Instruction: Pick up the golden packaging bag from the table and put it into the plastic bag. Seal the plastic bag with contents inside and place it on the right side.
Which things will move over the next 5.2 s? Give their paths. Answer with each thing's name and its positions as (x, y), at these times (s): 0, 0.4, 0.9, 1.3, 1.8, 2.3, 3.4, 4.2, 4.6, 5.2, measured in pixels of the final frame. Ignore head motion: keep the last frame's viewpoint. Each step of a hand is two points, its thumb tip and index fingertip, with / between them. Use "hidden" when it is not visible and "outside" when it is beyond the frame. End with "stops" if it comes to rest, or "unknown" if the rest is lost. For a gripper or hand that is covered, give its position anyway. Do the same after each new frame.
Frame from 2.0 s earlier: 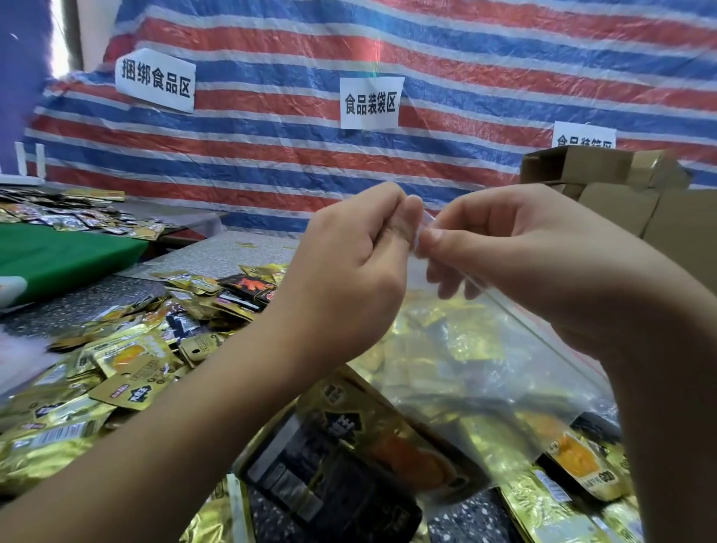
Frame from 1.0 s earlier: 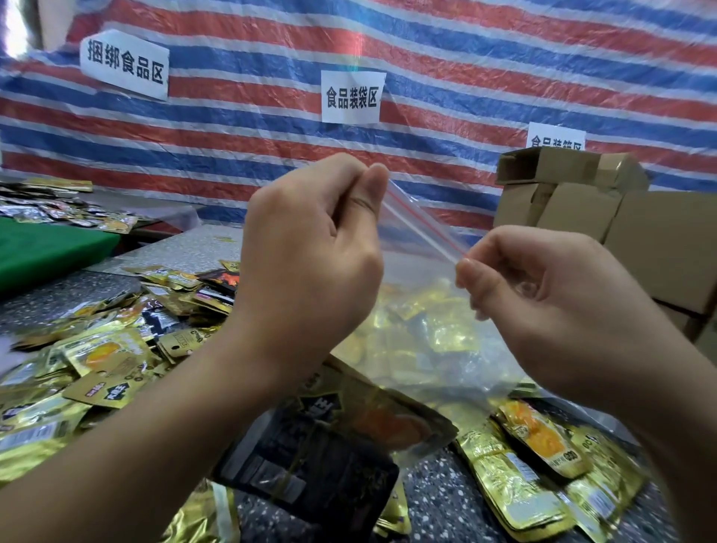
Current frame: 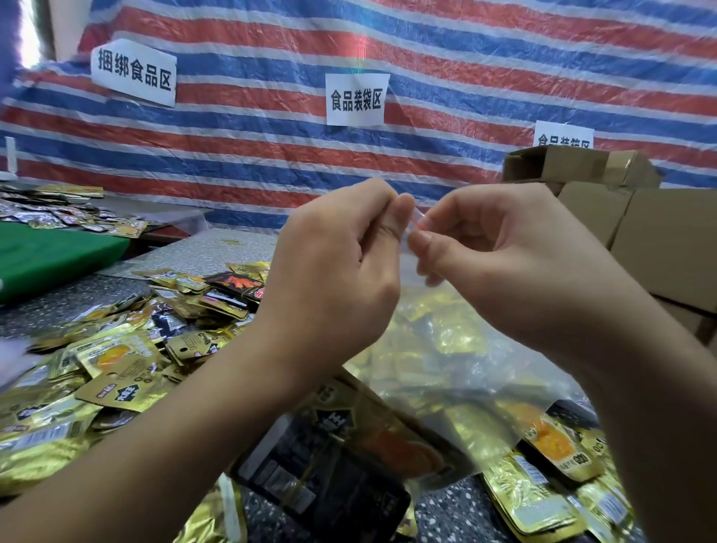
clear zip bag filled with gold and black packets: (403, 381) (394, 386) (361, 362) (368, 356) (366, 356) (367, 369) (392, 408) (502, 276) (497, 299) (470, 317)
left hand: (402, 194)/(390, 242) (390, 190)/(373, 244) (354, 164)/(340, 223) (340, 152)/(331, 210) (342, 165)/(331, 214) (345, 182)/(348, 232) (388, 250)/(381, 278) (336, 211)/(352, 235) (349, 226)/(360, 240) (379, 257)/(386, 269)
right hand: (399, 233)/(405, 255) (451, 272)/(452, 300) (493, 312)/(499, 337) (528, 295)/(520, 323) (496, 300)/(496, 308) (525, 305)/(511, 302) (454, 351)/(409, 346) (503, 268)/(481, 266) (529, 296)/(547, 293) (451, 306)/(474, 291)

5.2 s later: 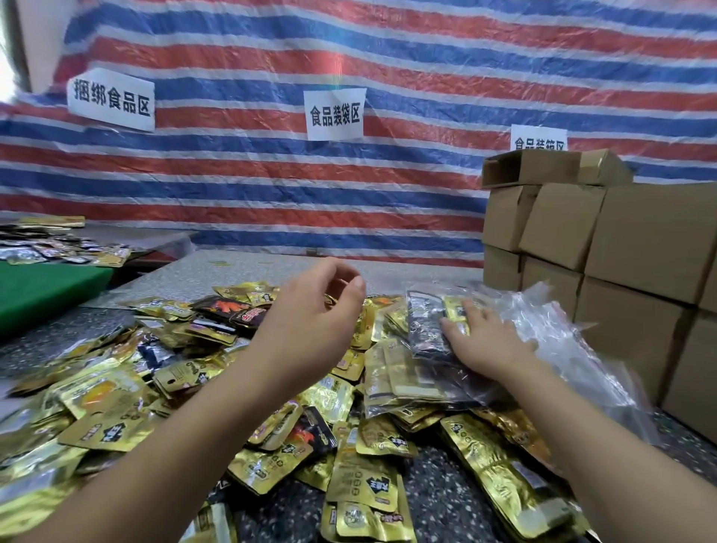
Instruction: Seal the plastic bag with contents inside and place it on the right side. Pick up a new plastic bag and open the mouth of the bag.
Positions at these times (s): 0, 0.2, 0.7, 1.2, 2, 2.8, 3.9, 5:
clear zip bag filled with gold and black packets: (459, 325) (459, 328) (446, 335) (452, 386) stops
clear zip bag with red seal line: hidden hidden hidden hidden hidden outside (354, 336) (418, 393)
left hand: (362, 275)/(370, 287) (365, 278)/(374, 289) (354, 267)/(364, 283) (368, 277)/(364, 324) (33, 365)/outside outside (403, 438)/(394, 355) (347, 373)/(345, 401)
right hand: (440, 315)/(462, 298) (438, 321)/(463, 301) (431, 303)/(449, 281) (388, 374)/(414, 427) (359, 435)/(393, 478) (356, 443)/(389, 480) (422, 374)/(415, 385) (352, 440)/(384, 464)

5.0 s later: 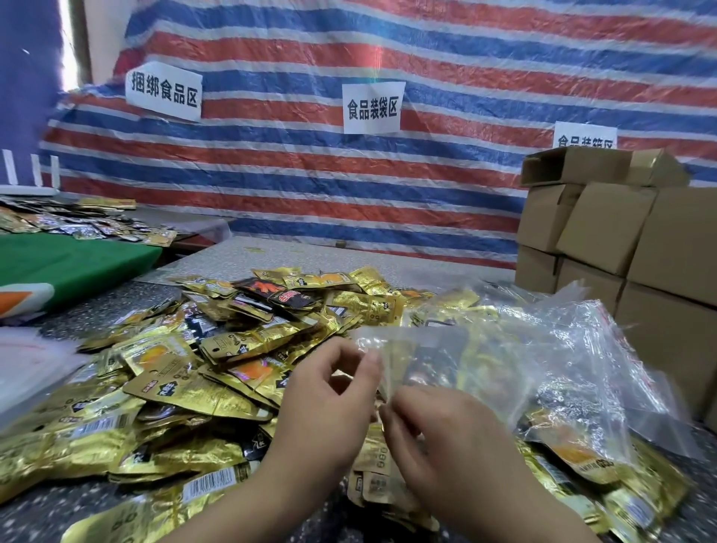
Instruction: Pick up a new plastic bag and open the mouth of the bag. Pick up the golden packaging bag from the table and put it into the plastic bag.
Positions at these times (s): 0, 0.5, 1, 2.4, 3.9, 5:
clear zip bag with red seal line: (448, 375) (472, 397) (492, 387) (430, 373) (343, 481) (273, 521)
left hand: (380, 351)/(378, 376) (387, 368)/(384, 393) (394, 376)/(380, 393) (354, 339)/(361, 373) (356, 344)/(299, 385) (343, 388)/(289, 405)
right hand: (382, 413)/(412, 437) (372, 409)/(371, 416) (399, 377)/(393, 388) (473, 355)/(485, 383) (454, 373)/(438, 382) (351, 462)/(385, 468)

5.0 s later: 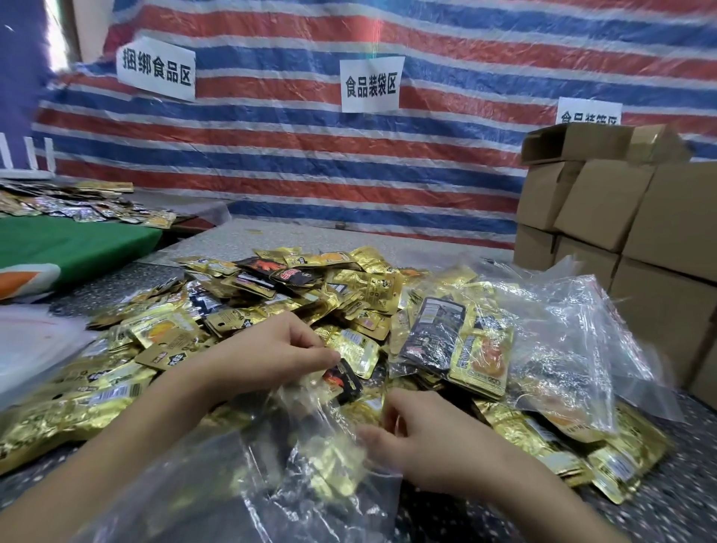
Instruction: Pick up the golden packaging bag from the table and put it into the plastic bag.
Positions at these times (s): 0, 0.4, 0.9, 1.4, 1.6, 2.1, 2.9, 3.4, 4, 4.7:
clear zip bag with red seal line: (280, 476) (294, 473) (326, 473) (356, 462) (377, 466) (392, 460) (409, 451) (432, 456) (439, 469) (435, 462)
bundle of gold snack packets: (342, 453) (343, 454) (360, 432) (443, 324) (445, 312) (414, 335) (418, 330) (416, 362) (419, 369) (420, 405)
left hand: (343, 358)/(292, 372) (342, 361)/(292, 375) (331, 326)/(289, 355) (350, 338)/(304, 372) (357, 341)/(317, 375) (345, 304)/(304, 350) (349, 316)/(362, 338) (366, 328)/(381, 358) (378, 331)/(398, 363) (380, 334)/(392, 357)
right hand: (351, 424)/(383, 430) (352, 475)/(327, 393) (331, 429)/(329, 400) (445, 302)/(417, 313) (454, 295)/(418, 296) (410, 343)/(403, 334) (416, 350)/(413, 346) (410, 375)/(411, 371) (411, 354)/(402, 362) (383, 385)/(393, 398)

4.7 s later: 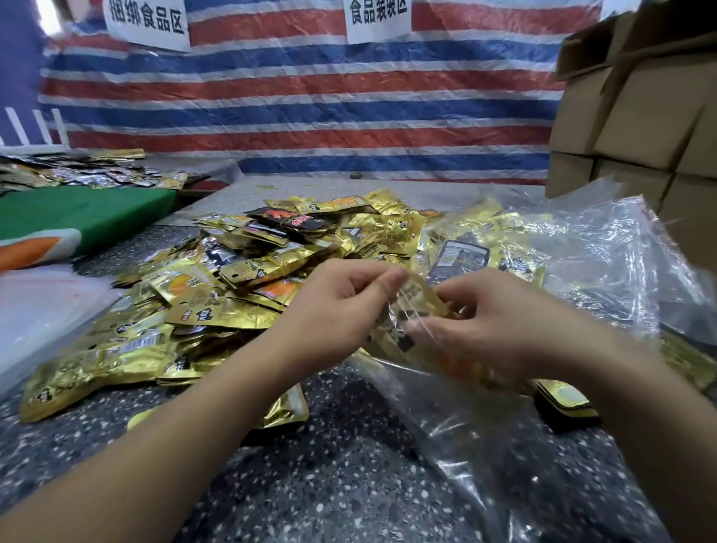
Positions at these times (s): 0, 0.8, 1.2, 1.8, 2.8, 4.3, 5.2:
clear zip bag with red seal line: (459, 392) (454, 337) (435, 299) (405, 343) (386, 349) stops
bundle of gold snack packets: (443, 336) (441, 329) (430, 419) (397, 420) (385, 400) (381, 402) (385, 407)
gold packet bundle with yellow rubber band: (274, 265) (274, 265) (274, 265) (274, 265) (263, 265) (407, 107) (390, 116)
left hand: (397, 267)/(411, 291) (400, 247)/(413, 271) (398, 136)/(427, 173) (362, 227)/(381, 256) (354, 261)/(371, 286) (338, 246)/(350, 264) (337, 249)/(347, 265)
right hand: (402, 316)/(413, 331) (446, 249)/(444, 269) (478, 145)/(481, 165) (411, 233)/(419, 252) (291, 264)/(270, 248) (455, 119)/(432, 101) (431, 119)/(413, 106)

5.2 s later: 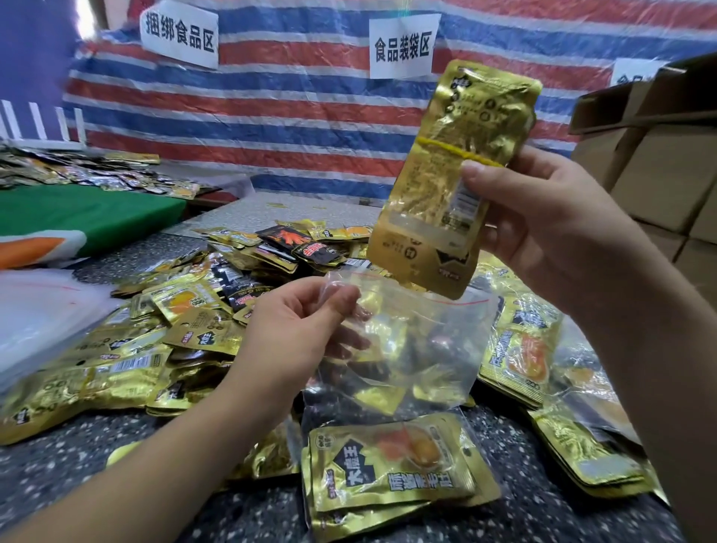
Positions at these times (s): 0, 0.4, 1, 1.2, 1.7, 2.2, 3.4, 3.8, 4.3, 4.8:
clear zip bag with red seal line: (398, 397) (393, 401) (395, 404) (393, 407) (391, 402) (397, 406) (382, 382) (403, 392) (396, 396) (400, 398)
bundle of gold snack packets: (394, 470) (393, 470) (395, 470) (396, 470) (393, 471) (394, 478) (376, 489) (397, 495) stops
gold packet bundle with yellow rubber band: (454, 179) (436, 212) (411, 224) (423, 247) (392, 271) (417, 347) (380, 375) (406, 395) (396, 397) (399, 398)
left hand: (356, 290)/(362, 305) (354, 289)/(363, 303) (356, 289)/(368, 304) (357, 288)/(376, 303) (336, 270)/(364, 292) (364, 293)/(391, 322) (314, 233)/(361, 267) (367, 293)/(379, 311) (335, 273)/(358, 287) (339, 268)/(357, 285)
right hand: (471, 172)/(450, 156) (431, 210)/(425, 193) (399, 230)/(395, 217) (400, 236)/(403, 239) (394, 295)/(377, 275) (426, 359)/(436, 357) (416, 297)/(410, 311) (425, 291)/(438, 299) (382, 268)/(387, 274) (375, 269)/(384, 285)

